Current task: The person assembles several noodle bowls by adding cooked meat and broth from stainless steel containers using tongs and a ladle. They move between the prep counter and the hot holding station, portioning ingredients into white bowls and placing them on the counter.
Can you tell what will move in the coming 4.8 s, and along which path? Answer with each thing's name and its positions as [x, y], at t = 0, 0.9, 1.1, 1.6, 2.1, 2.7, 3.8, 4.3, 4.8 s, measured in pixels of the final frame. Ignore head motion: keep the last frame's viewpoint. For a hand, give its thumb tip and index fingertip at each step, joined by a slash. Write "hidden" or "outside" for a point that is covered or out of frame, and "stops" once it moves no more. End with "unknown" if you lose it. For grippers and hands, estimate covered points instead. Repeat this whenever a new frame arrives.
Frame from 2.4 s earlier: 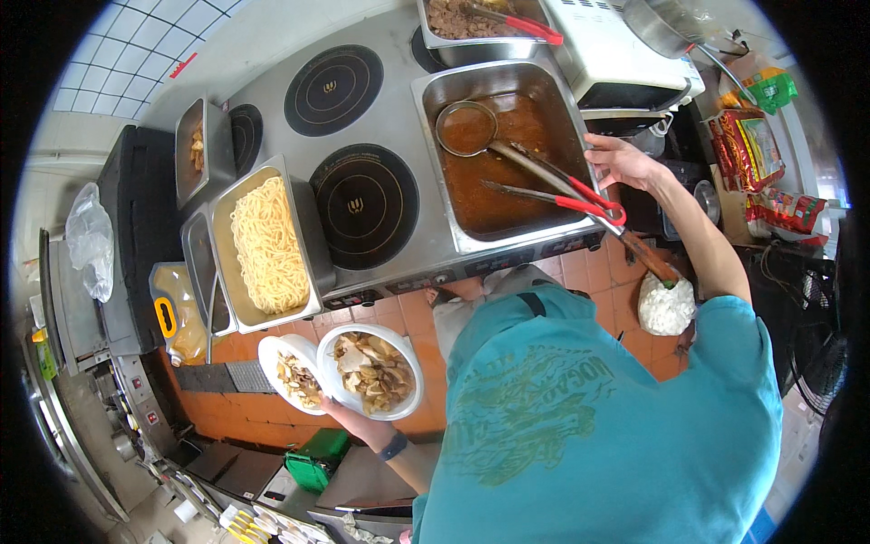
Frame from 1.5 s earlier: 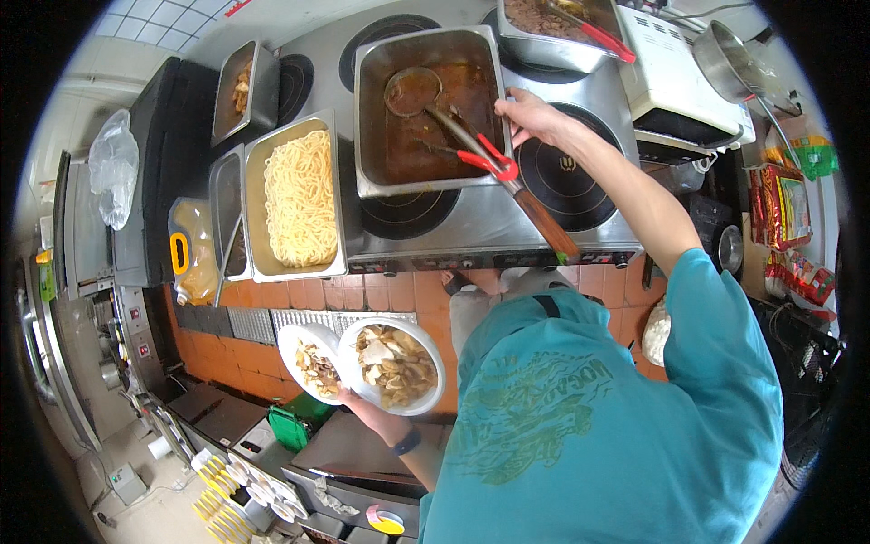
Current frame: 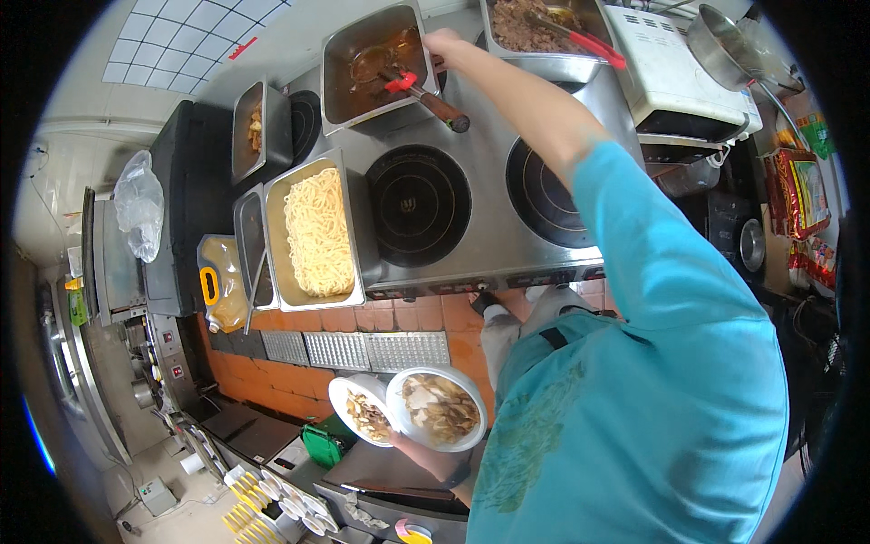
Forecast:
steel pan of brown broth: [378, 65] [388, 94] stops
steel pan of sliced meat: [546, 30] [564, 81] [564, 131] [500, 185] [440, 192] [450, 200] stops
long ladle with wooden handle: [405, 86] [420, 103] stops
red-handled metal tongs: [576, 37] [611, 118] [605, 193] [496, 306] [431, 306] [366, 300] [364, 291] [350, 288] [312, 349]
white bowl of food: [364, 411] [361, 389] [359, 386] [357, 395] [356, 412] [340, 367] [345, 283] [355, 276] [366, 271]
white bowl of food: [436, 408] [438, 395] [437, 393] [434, 397] [430, 410] [437, 375] [422, 341] [418, 349] [423, 350]
left hand: [391, 430]/[404, 398] [384, 413]/[398, 385] [382, 409]/[396, 382] [378, 414]/[393, 388] [375, 428]/[390, 401] [365, 394]/[379, 376] [360, 320]/[362, 302] [369, 312]/[359, 291] [376, 308]/[367, 285]
right hand: [423, 40]/[428, 46] [584, 129]/[579, 136] [586, 196]/[580, 207] [511, 259]/[507, 270] [437, 284]/[431, 289] [477, 279]/[457, 222] [479, 246]/[499, 233] [490, 279]/[512, 244] [447, 336]/[457, 287]

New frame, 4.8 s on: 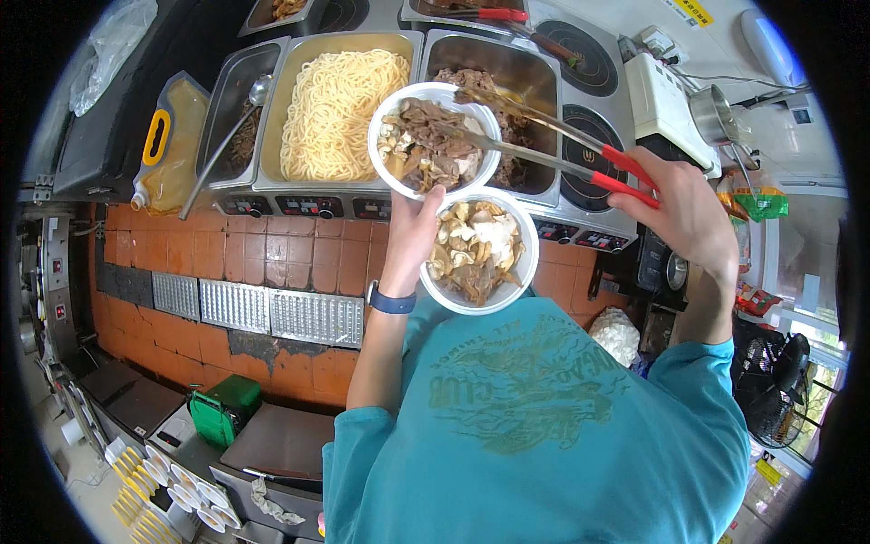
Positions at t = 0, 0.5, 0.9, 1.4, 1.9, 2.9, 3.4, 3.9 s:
red-handled metal tongs: [557, 146] [573, 168] [624, 140] [589, 125] [552, 156] [581, 179] [612, 233] [599, 248]
white bowl of food: [434, 141] [403, 146] [411, 143] [415, 142] [378, 157] [361, 156] [375, 142] [373, 139]
white bowl of food: [477, 250] [470, 248] [472, 245] [471, 247] [460, 251] [460, 230] [471, 219] [470, 208]
left hand: [438, 186]/[414, 163] [413, 195]/[392, 184] [421, 188]/[397, 171] [418, 187]/[401, 173] [390, 206]/[381, 200] [387, 201]/[371, 191] [394, 182]/[383, 174] [391, 177]/[383, 172]
right hand: [616, 202]/[628, 164] [605, 189]/[612, 173] [677, 193]/[676, 179] [637, 183]/[642, 154] [575, 179]/[598, 182] [613, 211]/[622, 225] [653, 306]/[652, 284] [638, 316]/[659, 280]

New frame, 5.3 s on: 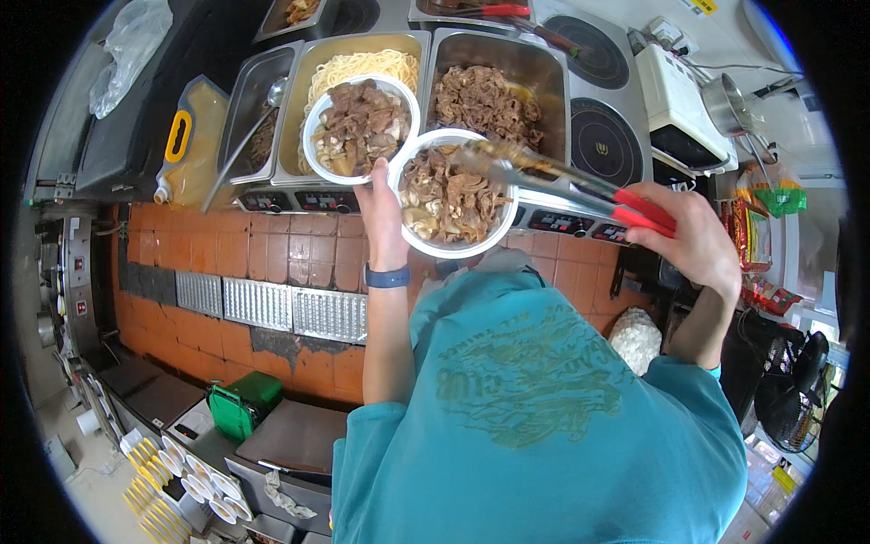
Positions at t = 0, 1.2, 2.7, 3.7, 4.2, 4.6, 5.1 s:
red-handled metal tongs: [571, 184] [584, 123] [522, 137] [591, 197] [595, 162] [579, 193] [594, 157]
right hand: [634, 240]/[633, 194] [638, 176]/[637, 148] [549, 169]/[562, 149] [670, 219]/[649, 181] [670, 192]/[652, 153] [652, 217]/[629, 179] [667, 197]/[652, 159]

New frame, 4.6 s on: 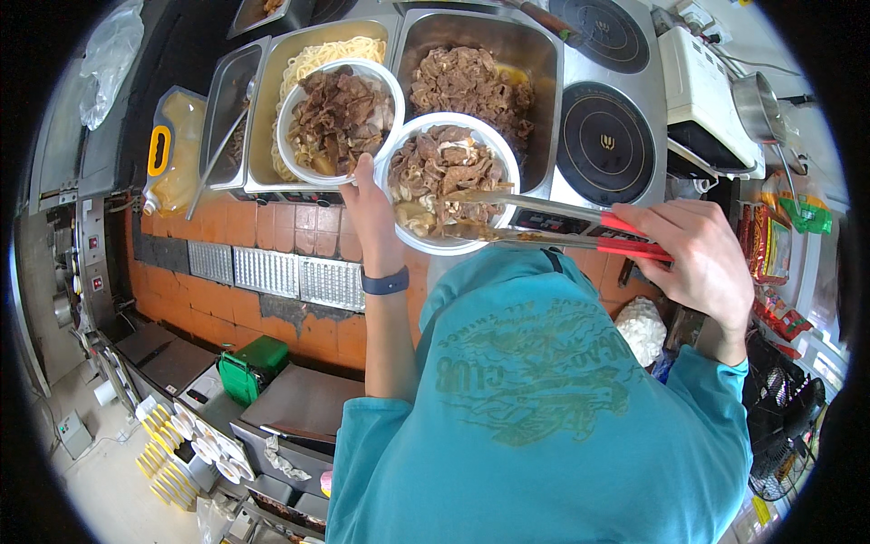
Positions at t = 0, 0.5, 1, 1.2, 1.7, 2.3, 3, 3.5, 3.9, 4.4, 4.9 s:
long ladle with wooden handle: [519, 4] [519, 4] [519, 4] [519, 4] [519, 4] [519, 4] [519, 4] [519, 4] outside outside outside
red-handled metal tongs: outside outside outside outside outside outside [390, 19] [340, 76] stops
red-handled metal tongs: [564, 224] [587, 185] [583, 169] [592, 168] [526, 127] [536, 137] stops
white bowl of food: [340, 121] [339, 121] [341, 120] [340, 121] [322, 130] [295, 167] [221, 208] [221, 172] [260, 119] [343, 47] [392, 12]
white bowl of food: [449, 182] [445, 180] [447, 180] [448, 181] [434, 193] [414, 223] [339, 239] [331, 226] [366, 190] [426, 135] [448, 95]
left hand: [360, 158]/[361, 159] [360, 156]/[363, 160] [361, 156]/[365, 160] [360, 159]/[366, 158] [343, 175]/[356, 167] [315, 215]/[341, 199] [243, 252]/[265, 233] [233, 223]/[257, 206] [265, 168]/[292, 157] [344, 88]/[357, 91] [392, 40]/[384, 41]
right hand: [651, 258]/[629, 214] [671, 242]/[663, 191] [653, 218]/[645, 175] [668, 222]/[660, 176] [557, 158]/[568, 131] outside [487, 74]/[501, 62] [459, 110]/[475, 92] [554, 20]/[558, 30] [578, 21]/[579, 29] [660, 18]/[645, 28]

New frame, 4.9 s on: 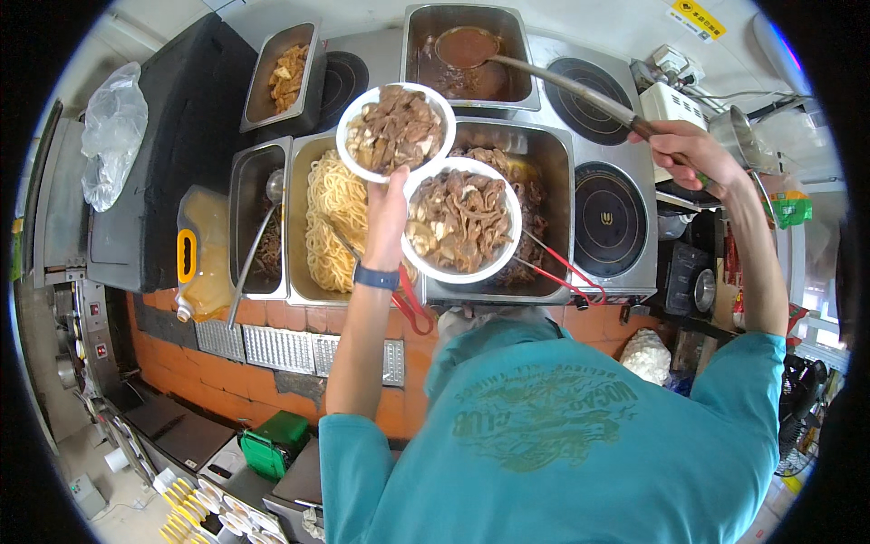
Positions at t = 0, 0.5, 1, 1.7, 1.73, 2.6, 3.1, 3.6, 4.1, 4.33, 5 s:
long ladle with wooden handle: [564, 83] [592, 94] [593, 98] [539, 65] [537, 64] [536, 101] [602, 100] [615, 157] [614, 138] [575, 84] [535, 95]
white bowl of food: [396, 132] [436, 99] [430, 94] [379, 114] [374, 117] [338, 120] [360, 92] [374, 79] [368, 81] [362, 92] [340, 119]
white bowl of food: [457, 219] [485, 188] [481, 183] [449, 195] [445, 196] [422, 167] [442, 141] [455, 134] [449, 133] [443, 146] [426, 170]
left hand: [401, 169]/[389, 160] [433, 129]/[431, 132] [429, 123]/[428, 129] [383, 150]/[388, 147] [380, 153]/[385, 149] [353, 144]/[354, 148] [376, 113]/[375, 121] [389, 99]/[392, 101] [382, 104]/[384, 109] [377, 118]/[380, 121] [356, 146]/[357, 149]
right hand: [653, 137]/[637, 143] [722, 202]/[696, 186] [716, 229]/[717, 176] [597, 120]/[601, 121] [594, 117]/[601, 121] [605, 131]/[595, 141] [725, 203]/[698, 193] [722, 305]/[716, 262] [720, 282]/[719, 238] [656, 181]/[646, 156] [584, 121]/[578, 128]

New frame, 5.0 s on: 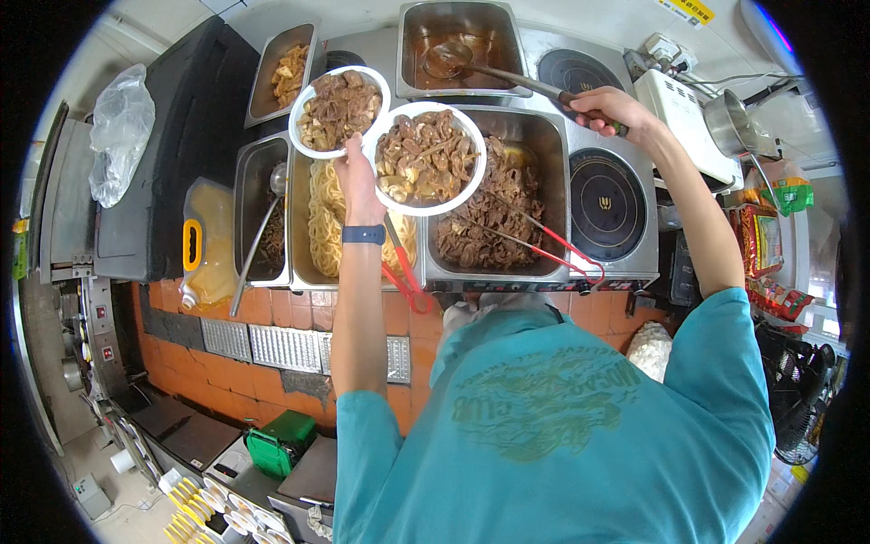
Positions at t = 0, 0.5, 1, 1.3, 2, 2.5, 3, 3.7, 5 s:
long ladle with wooden handle: [527, 83] [586, 83] [596, 140] [607, 136] [537, 67] [526, 80] [582, 82] [556, 123] [513, 68]
white bowl of food: [340, 112] [346, 98] [362, 83] [365, 81] [368, 94] [368, 112] [380, 112] [398, 110] [319, 351]
white bowl of food: [424, 158] [429, 138] [443, 125] [444, 126] [446, 152] [450, 172] [457, 177] [468, 186] [443, 340]
left hand: [355, 135]/[357, 140] [363, 119]/[364, 123] [379, 101]/[387, 104] [381, 100]/[389, 102] [380, 119]/[382, 120] [379, 141]/[383, 139] [391, 142]/[385, 140] [405, 142]/[396, 140] [361, 369]/[362, 352]
right hand: [574, 103]/[570, 111] [689, 145]/[664, 141] [711, 264]/[699, 226] [715, 274]/[716, 220] [589, 116]/[589, 106] [580, 110]/[582, 119] [695, 156]/[666, 147] [678, 260]/[673, 204] [575, 71]/[569, 66]

